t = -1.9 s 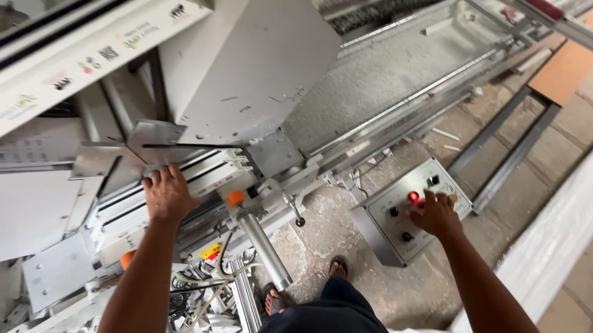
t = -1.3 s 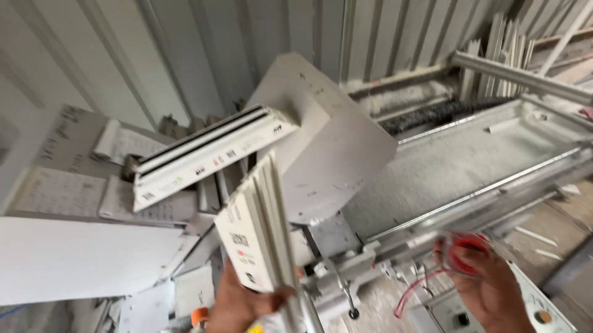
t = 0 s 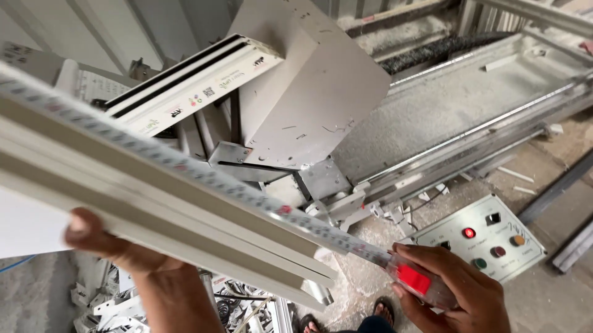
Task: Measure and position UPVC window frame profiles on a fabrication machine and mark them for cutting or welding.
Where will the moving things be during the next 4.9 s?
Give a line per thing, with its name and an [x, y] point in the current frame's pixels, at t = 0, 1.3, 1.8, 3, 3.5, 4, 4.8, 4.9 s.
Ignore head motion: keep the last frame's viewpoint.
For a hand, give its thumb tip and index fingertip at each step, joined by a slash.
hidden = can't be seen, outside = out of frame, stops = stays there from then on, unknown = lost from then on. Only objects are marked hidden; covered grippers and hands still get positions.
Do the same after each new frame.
white UPVC frame profile: [139, 208] [156, 221] [157, 215] [281, 258] [269, 247] [256, 234] [149, 233] [156, 231]
red and clear tape measure: [422, 280] [413, 261] [413, 255] [451, 220] [463, 144] [362, 227] [405, 277] [407, 276]
left hand: [71, 238]/[120, 163] [81, 203]/[111, 175] [119, 162]/[156, 150] [294, 292]/[268, 237] unknown
right hand: [395, 285]/[402, 246] [389, 284]/[397, 244] [386, 281]/[395, 242] [453, 232]/[450, 217] [371, 171]/[381, 129] [338, 232]/[346, 188] [386, 310]/[395, 270] [389, 308]/[399, 270]

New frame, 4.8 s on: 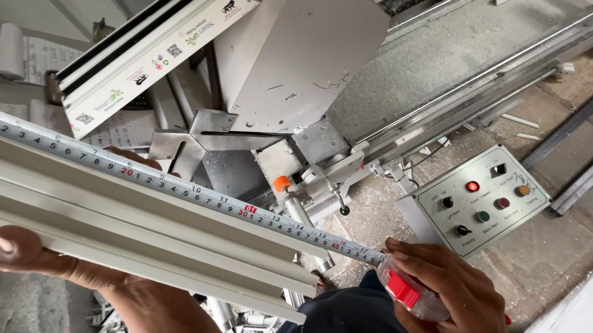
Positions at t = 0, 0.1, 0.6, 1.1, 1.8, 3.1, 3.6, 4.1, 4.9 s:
white UPVC frame profile: [130, 227] [134, 226] [123, 235] [164, 211] [260, 253] [263, 245] stops
white UPVC frame profile: [153, 54] [153, 54] [153, 54] [153, 54] [153, 54] [172, 74] [240, 183] [237, 178] [235, 173]
red and clear tape measure: [410, 290] [414, 292] [420, 286] [460, 289] [502, 181] [493, 184] stops
left hand: [26, 258]/[19, 189] [27, 252]/[48, 167] [43, 230]/[42, 185] [96, 231]/[81, 193] [282, 260]/[263, 227] [208, 113]/[156, 34] [263, 199]/[239, 156] [259, 188]/[238, 153] [208, 207]/[190, 204]
right hand: [389, 297]/[398, 255] [393, 295]/[403, 255] [397, 297]/[408, 255] [420, 297]/[435, 256] [486, 183]/[511, 170] unknown

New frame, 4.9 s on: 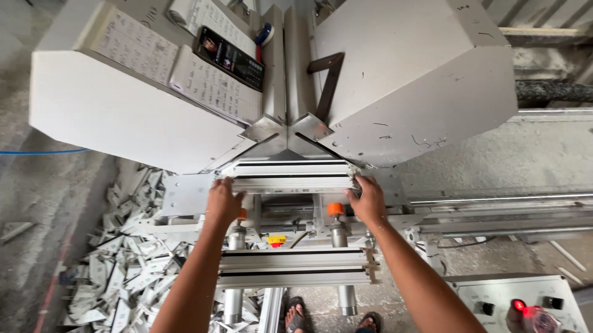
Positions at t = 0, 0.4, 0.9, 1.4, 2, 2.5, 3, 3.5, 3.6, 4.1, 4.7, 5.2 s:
white UPVC frame profile: [287, 177] [287, 168] [277, 165] [278, 166] [281, 168] [280, 166] [280, 169] [283, 169] [278, 169] [288, 172] stops
left hand: [245, 193]/[231, 182] [244, 187]/[233, 175] [243, 185]/[230, 172] [244, 184]/[229, 172] [242, 186]/[229, 173] [242, 185]/[227, 172] [242, 187]/[226, 175] [249, 185]/[226, 166] [259, 183]/[236, 166] [244, 190]/[229, 179] [240, 190]/[227, 180] [239, 192]/[228, 183]

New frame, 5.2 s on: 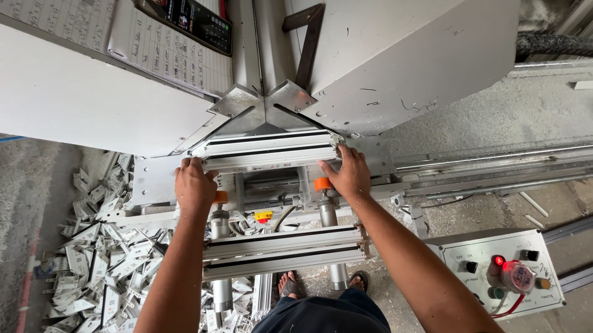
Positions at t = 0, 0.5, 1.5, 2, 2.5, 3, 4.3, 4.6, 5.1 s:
left hand: [213, 173]/[199, 164] [214, 172]/[203, 164] [221, 174]/[194, 154] [263, 154]/[260, 131] [276, 159]/[271, 145] [272, 144]/[268, 130] [263, 148]/[261, 138] [263, 147]/[263, 147] [260, 151]/[259, 149]
right hand: [319, 164]/[340, 147] [317, 166]/[339, 152] [313, 165]/[336, 148] [317, 163]/[336, 146] [234, 153]/[221, 138] [230, 161]/[218, 153] [474, 290]/[478, 300] [515, 270]/[524, 277] [535, 268]/[529, 282]

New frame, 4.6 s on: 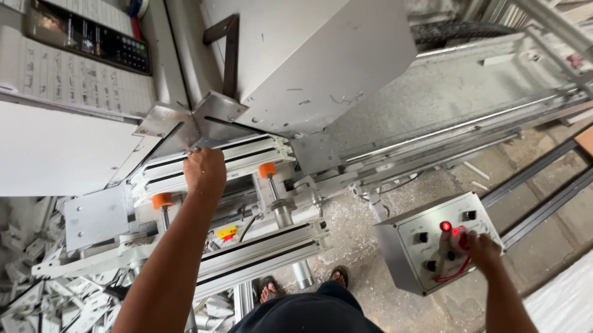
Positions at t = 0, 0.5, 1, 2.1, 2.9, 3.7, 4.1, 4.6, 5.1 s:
white UPVC frame profile: [215, 168] [212, 168] [215, 169] [214, 168] [213, 164] [226, 157] [338, 140] [366, 188] [198, 155]
red and clear tape measure: [462, 240] [462, 240] [462, 240] [462, 240] [459, 242] [491, 229] outside hidden outside
left hand: [213, 164]/[213, 163] [211, 168]/[210, 167] [211, 166]/[209, 163] [214, 164]/[213, 162] [215, 163]/[201, 140] [233, 183]/[207, 133] [365, 229]/[355, 160] [391, 270]/[375, 180] [124, 193]/[210, 90]
right hand: [472, 230]/[481, 235] [487, 225]/[486, 238] [489, 224]/[487, 240] [434, 264]/[444, 260] [432, 247]/[432, 244] [484, 219]/[468, 199] outside outside outside/[525, 304]

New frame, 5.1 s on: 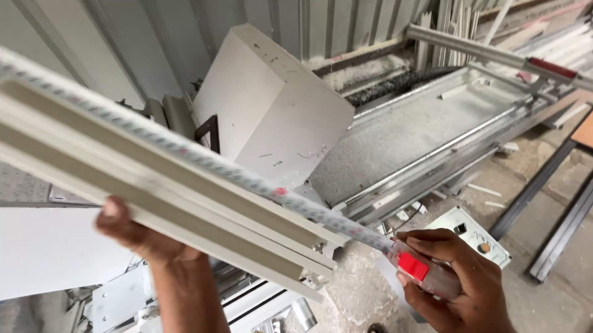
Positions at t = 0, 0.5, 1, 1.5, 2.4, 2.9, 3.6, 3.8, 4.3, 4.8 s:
white UPVC frame profile: [153, 185] [146, 223] [137, 221] [141, 216] [132, 219] [126, 219] [117, 219] [117, 219] [114, 221] [113, 222]
red and clear tape measure: [424, 272] [414, 287] [409, 279] [408, 278] [406, 272] stops
left hand: [118, 208]/[154, 154] [63, 247]/[105, 183] [51, 250]/[93, 183] [54, 240]/[94, 176] [46, 238]/[86, 171] [42, 240]/[84, 170] [32, 244]/[78, 180] [30, 247]/[76, 181] [29, 245]/[73, 183] [25, 246]/[74, 181]
right hand: [400, 277]/[409, 242] [394, 293]/[404, 257] [390, 287]/[402, 250] [389, 283]/[399, 250] [386, 277]/[400, 245] [388, 278]/[401, 245] stops

